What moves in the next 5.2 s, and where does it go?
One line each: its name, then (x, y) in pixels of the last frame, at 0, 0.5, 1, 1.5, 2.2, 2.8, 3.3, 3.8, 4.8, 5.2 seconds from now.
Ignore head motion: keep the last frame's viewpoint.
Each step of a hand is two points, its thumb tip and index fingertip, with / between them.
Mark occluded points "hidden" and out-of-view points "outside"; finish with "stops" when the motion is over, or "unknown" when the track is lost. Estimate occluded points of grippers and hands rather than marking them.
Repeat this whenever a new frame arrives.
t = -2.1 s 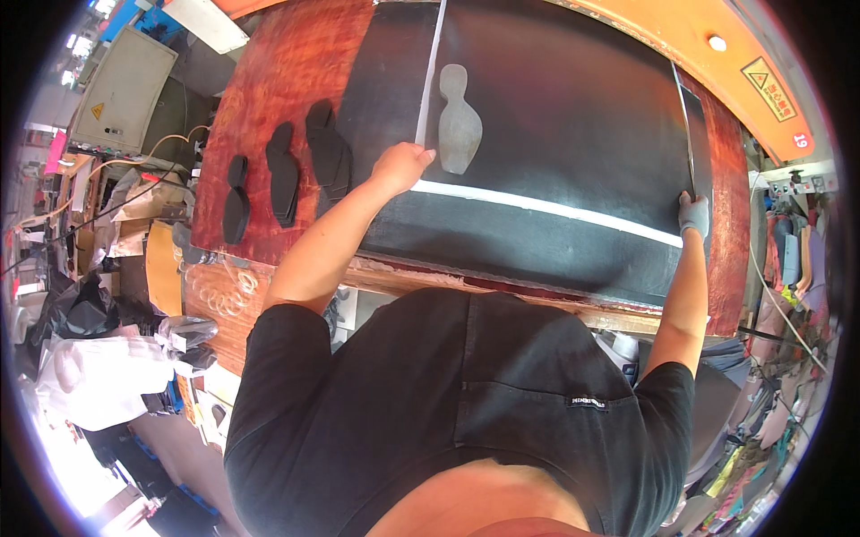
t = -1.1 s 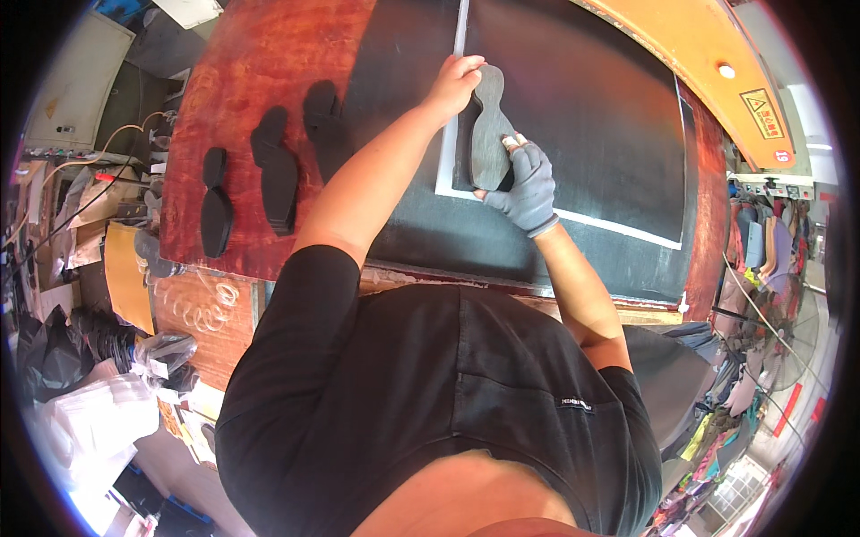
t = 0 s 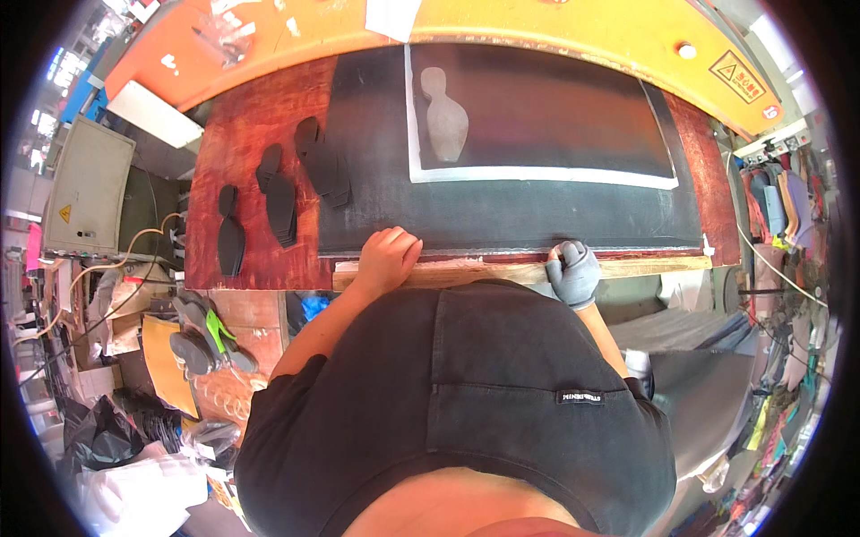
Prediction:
sole-shaped metal cutting die: (445, 118) (445, 118) (445, 118) (445, 118) (445, 118) (495, 176) (508, 168) (534, 172) (572, 179) hidden
red sliding press table with black cutting mat: (464, 161) (541, 157) (527, 171) (525, 168) (503, 202) (519, 218) (519, 218) (519, 218) (579, 227) (579, 212)
left hand: (418, 252)/(410, 255) (490, 236)/(476, 249) (470, 192)/(462, 202) (473, 206)/(461, 211) (478, 284)/(466, 293) (505, 286)/(511, 265) (494, 273)/(504, 253) (491, 269)/(499, 249) (523, 316)/(510, 324) (489, 264)/(477, 273)
right hand: (553, 257)/(560, 258) (686, 209)/(681, 209) (700, 177)/(694, 175) (632, 210)/(634, 211) (632, 277)/(636, 279) (496, 222)/(511, 171) (522, 195)/(520, 159) (534, 199)/(542, 162) (630, 311)/(636, 314) (720, 209)/(709, 206)

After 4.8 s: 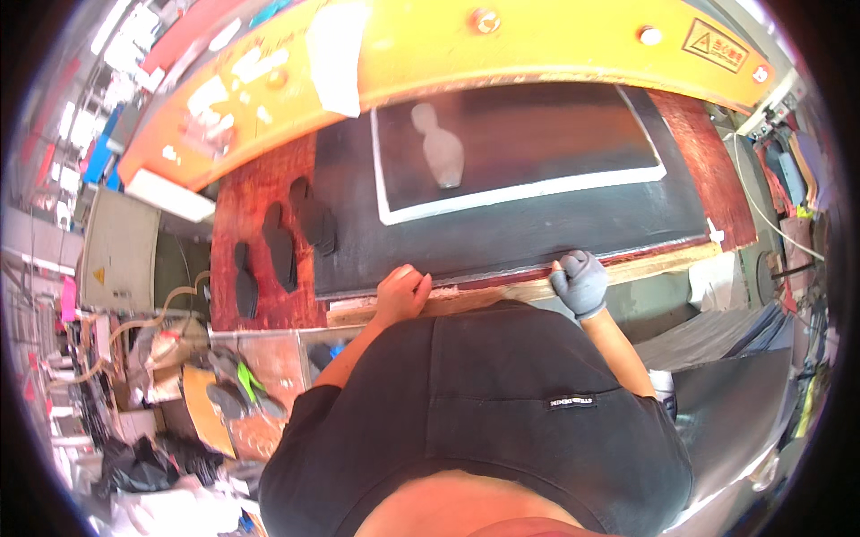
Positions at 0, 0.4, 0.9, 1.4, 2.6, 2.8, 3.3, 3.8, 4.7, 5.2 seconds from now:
sole-shaped metal cutting die: (439, 146) hidden hidden hidden (412, 175) (443, 164) stops
red sliding press table with black cutting mat: (464, 188) (484, 183) (519, 166) (549, 194) (419, 202) (419, 202) (419, 202) (442, 210) (520, 158) (531, 151)
left hand: (425, 280)/(413, 289) (392, 239)/(382, 248) (394, 193)/(390, 200) (426, 221)/(417, 228) (413, 246)/(405, 220) (410, 248)/(406, 221) (403, 247)/(399, 218) (399, 242)/(392, 213) (459, 182)/(450, 189) (486, 173)/(476, 180)
right hand: (554, 265)/(562, 267) (629, 124)/(622, 129) (555, 165)/(561, 171) (578, 201)/(580, 205) (407, 182)/(413, 153) (433, 169)/(439, 144) (454, 167)/(467, 144) (503, 286)/(512, 288) (573, 166)/(578, 163) (581, 166)/(587, 170)

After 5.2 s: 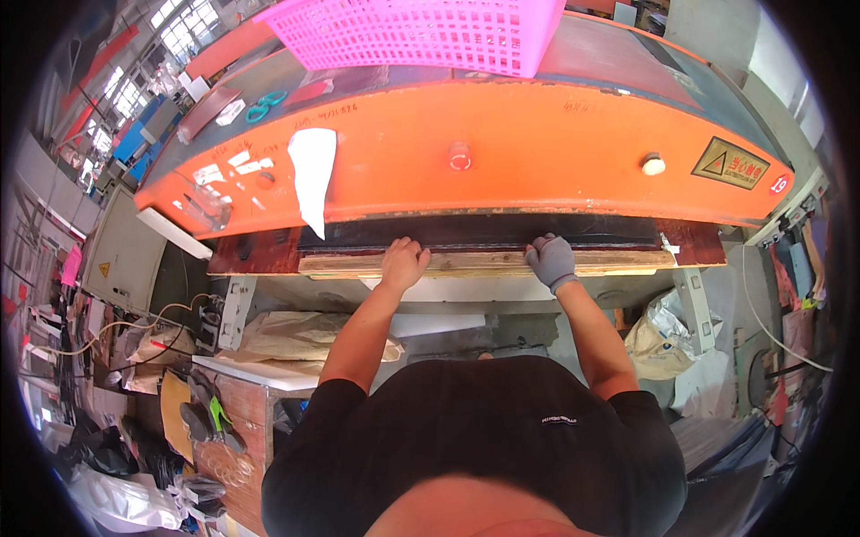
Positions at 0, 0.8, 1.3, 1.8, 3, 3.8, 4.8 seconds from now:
sole-shaped metal cutting die: (370, 244) (370, 244) (447, 254) (455, 254) hidden hidden (410, 245)
red sliding press table with black cutting mat: (464, 235) (406, 286) (406, 286) (406, 286) (477, 237) (502, 251) (408, 270)
left hand: (426, 253)/(416, 258) (425, 328)/(419, 306) (423, 335)/(421, 309) (423, 330)/(420, 304) (457, 264)/(443, 266) (474, 278)/(462, 283) (414, 342)/(412, 307)
right hand: (528, 249)/(537, 253) (455, 259)/(470, 234) (444, 261)/(456, 234) (462, 252)/(478, 230) (656, 169)/(648, 173) (573, 262)/(581, 265) (407, 272)/(426, 234)

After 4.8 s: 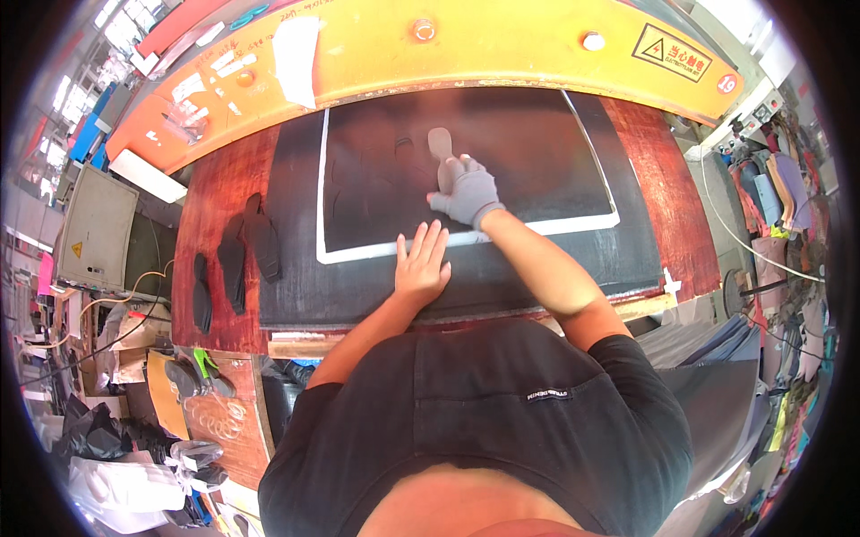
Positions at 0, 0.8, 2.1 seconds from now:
sole-shaped metal cutting die: (446, 169) (474, 163) hidden
red sliding press table with black cutting mat: (433, 204) (433, 204) (485, 194)
left hand: (445, 265)/(443, 230) (439, 252)/(439, 221) (475, 229)/(462, 231)
right hand: (438, 198)/(454, 162) (467, 184)/(477, 153) (623, 136)/(617, 138)

